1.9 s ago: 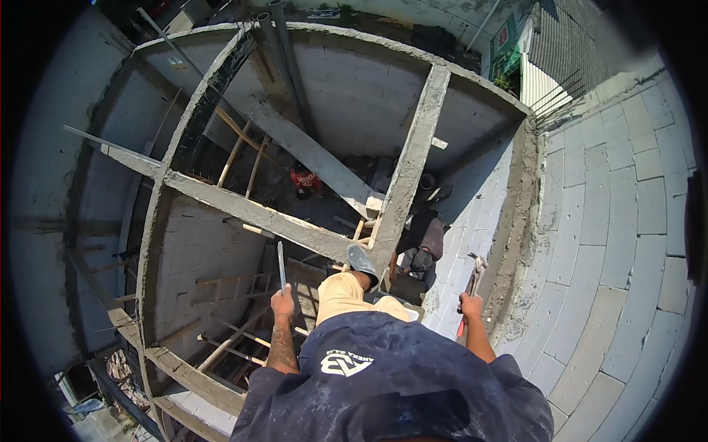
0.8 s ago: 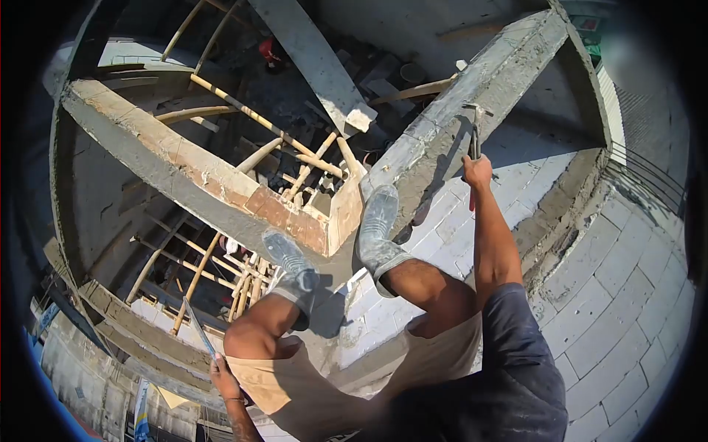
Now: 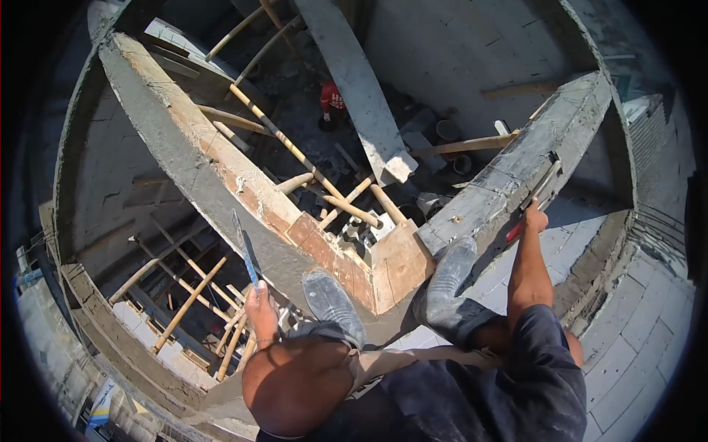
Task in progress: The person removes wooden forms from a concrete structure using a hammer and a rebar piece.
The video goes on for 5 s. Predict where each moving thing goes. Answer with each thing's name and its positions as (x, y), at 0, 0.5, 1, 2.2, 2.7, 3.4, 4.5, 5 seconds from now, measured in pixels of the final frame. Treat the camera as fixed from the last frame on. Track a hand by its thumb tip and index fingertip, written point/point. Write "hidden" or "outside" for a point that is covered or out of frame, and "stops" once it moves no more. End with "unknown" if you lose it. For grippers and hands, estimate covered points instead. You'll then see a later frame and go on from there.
steel rebar piece: (247, 256) (252, 263) (238, 273) (367, 263) (343, 261) (344, 232) (318, 90) (318, 183)
left hand: (259, 286)/(265, 299) (264, 290)/(275, 301) (252, 299)/(260, 309) (305, 246)/(297, 233) (305, 247)/(297, 239) (304, 229)/(297, 227) (348, 226)/(334, 198) (296, 239)/(294, 235)
right hand: (533, 195)/(531, 215) (554, 180)/(554, 194) (561, 171)/(570, 184) (397, 287)/(400, 281) (372, 288)/(373, 280) (370, 237)/(377, 233) (347, 102)/(367, 98) (347, 211)/(353, 210)

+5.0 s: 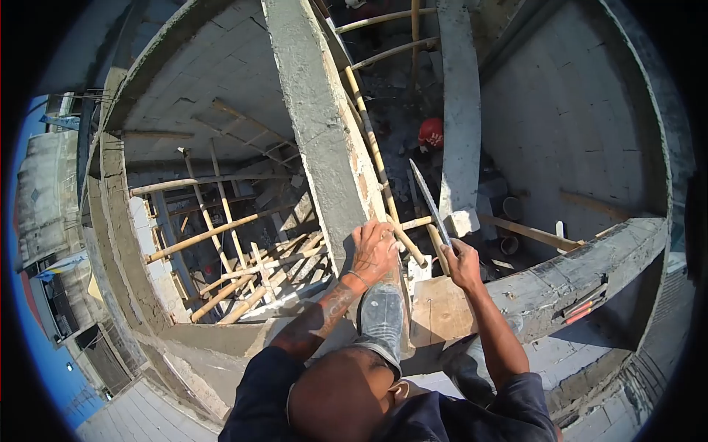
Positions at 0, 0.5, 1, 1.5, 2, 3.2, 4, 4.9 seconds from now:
steel rebar piece: (431, 207) (384, 169) (364, 158) (388, 125) (380, 189) (463, 151) (451, 277) (468, 272)
left hand: (393, 246)/(391, 241) (342, 140)/(326, 123) (346, 140)/(329, 122) (346, 140)/(328, 122) (347, 139)/(328, 123) (339, 139)/(330, 123) (361, 277)/(359, 259) (440, 422)/(448, 403)
right hand: (446, 245)/(448, 246) (409, 206)/(410, 196) (380, 185)/(384, 185) (418, 137)/(436, 149) (393, 216)/(400, 219) (480, 200)/(492, 217) (473, 305)/(479, 301) (489, 297)/(495, 297)

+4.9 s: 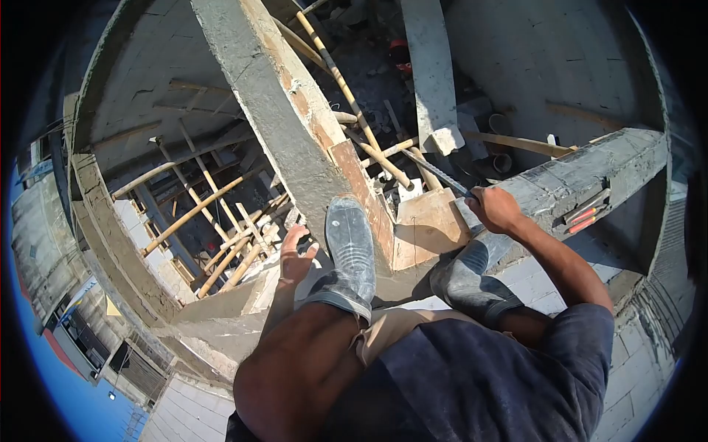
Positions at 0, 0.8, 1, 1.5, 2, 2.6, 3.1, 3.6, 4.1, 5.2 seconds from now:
steel rebar piece: (440, 176) (427, 240) (427, 247) (400, 264) (396, 261) (438, 209) (383, 230) (406, 201) (426, 115) (376, 116)
left hand: (390, 360)/(398, 331) (385, 206)/(384, 201) (386, 235)/(380, 234) (348, 272)/(351, 265) (296, 343)/(317, 326) (432, 226)/(423, 219) (385, 265)/(387, 247) (418, 221)/(418, 213) (410, 187)/(404, 160) (298, 170)/(297, 171)
right hand: (470, 201)/(478, 201) (462, 276)/(463, 265) (456, 291)/(456, 272) (418, 308)/(417, 284) (407, 292)/(410, 274) (452, 213)/(453, 201) (397, 265)/(402, 261) (436, 224)/(440, 222) (444, 153)/(449, 153) (406, 142)/(420, 144)

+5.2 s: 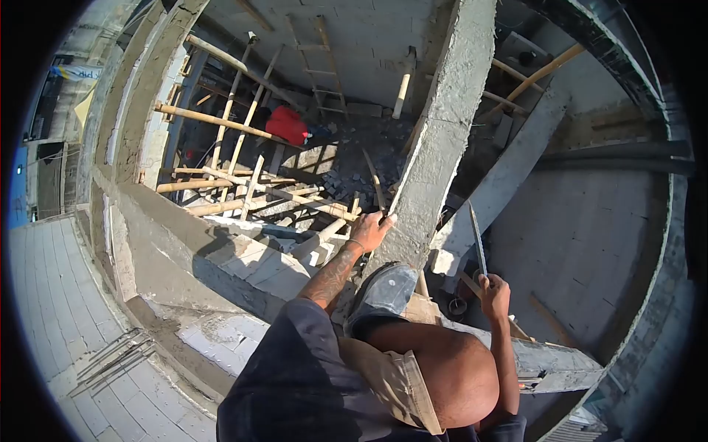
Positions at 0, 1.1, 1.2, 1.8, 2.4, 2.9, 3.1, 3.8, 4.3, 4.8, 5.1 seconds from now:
steel rebar piece: (479, 243) (444, 286) (446, 287) (434, 270) (473, 172) (495, 88) (500, 61) (521, 43) (516, 25) (603, 42) (523, 205)
left hand: (396, 218)/(382, 212) (392, 199)/(384, 196) (388, 197)/(380, 196) (387, 188)/(379, 186) (465, 80)/(438, 56) (470, 76)/(445, 52) (469, 78)/(446, 53) unknown
right hand: (483, 276)/(485, 282) (440, 304)/(441, 307) (433, 306)/(434, 304) (423, 293)/(424, 293) (469, 208)/(468, 201) (501, 116)/(497, 112) (503, 83)/(499, 82) (533, 57)/(538, 65) (526, 36)/(526, 40) (601, 64)/(601, 70) (513, 250)/(510, 253)

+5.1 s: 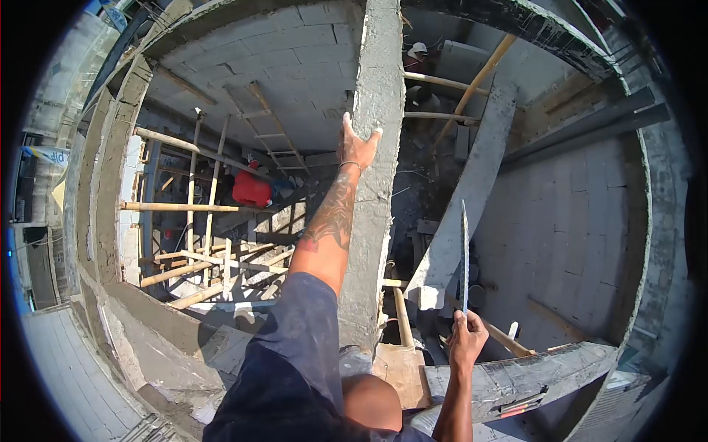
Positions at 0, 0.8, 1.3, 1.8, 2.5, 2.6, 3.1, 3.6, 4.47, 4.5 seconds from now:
steel rebar piece: (465, 260) (419, 295) (441, 346) (450, 390) (450, 381) (449, 377) (422, 396) (395, 400) (398, 372) (401, 371)
left hand: (376, 142)/(342, 125) (334, 333)/(325, 326) (327, 319)/(331, 302) (376, 314)/(375, 296) (379, 300)/(371, 288) (381, 302)/(371, 291) (394, 307)/(385, 299) (405, 302)/(388, 295) (403, 313)/(392, 303) (400, 319)/(392, 307)
right hand: (459, 313)/(458, 313) (450, 339)/(455, 330) (468, 373)/(469, 364) (468, 401)/(469, 398) (461, 400)/(462, 394) (462, 396)/(463, 390) (446, 424)/(448, 417) (405, 439)/(410, 423) (408, 389)/(412, 386) (418, 387)/(422, 385)

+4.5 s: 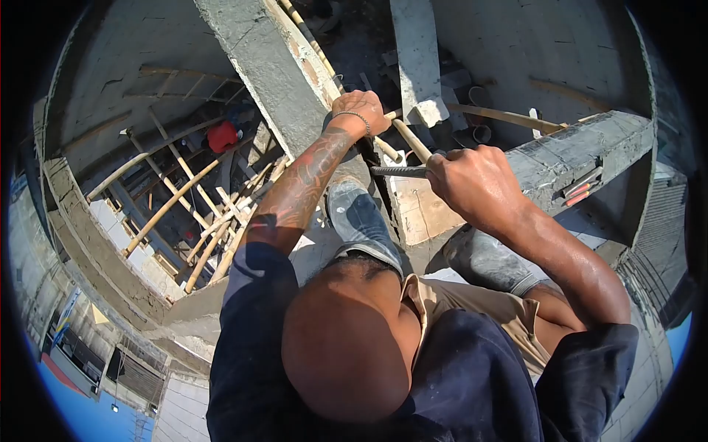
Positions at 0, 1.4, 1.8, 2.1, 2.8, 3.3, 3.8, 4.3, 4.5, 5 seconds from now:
steel rebar piece: (404, 171) (401, 177) (397, 188) (391, 215) (408, 215) (413, 234) (440, 207) (482, 254) (582, 269) (602, 233)
small reddish plywood form board: (381, 160) (381, 166) (383, 173) (383, 175) (385, 172) (382, 179) (390, 179) (391, 181) (397, 176) (476, 156)
left hand: (381, 121)/(366, 115) (374, 161)/(375, 150) (374, 163)/(378, 150) (372, 161)/(376, 148) (375, 161)/(378, 148) (382, 196)/(387, 176) (392, 190)/(390, 171) (387, 191)/(397, 167) (378, 164)/(388, 136) (498, 178)/(489, 160)
right hand: (440, 182)/(444, 177) (429, 214)/(431, 213) (425, 246)/(423, 219) (397, 268)/(402, 256) (412, 261)/(414, 258) (418, 294)/(419, 268) (453, 249)/(454, 247) (497, 315)/(499, 297) (590, 313)/(592, 301) (595, 274)/(591, 264)

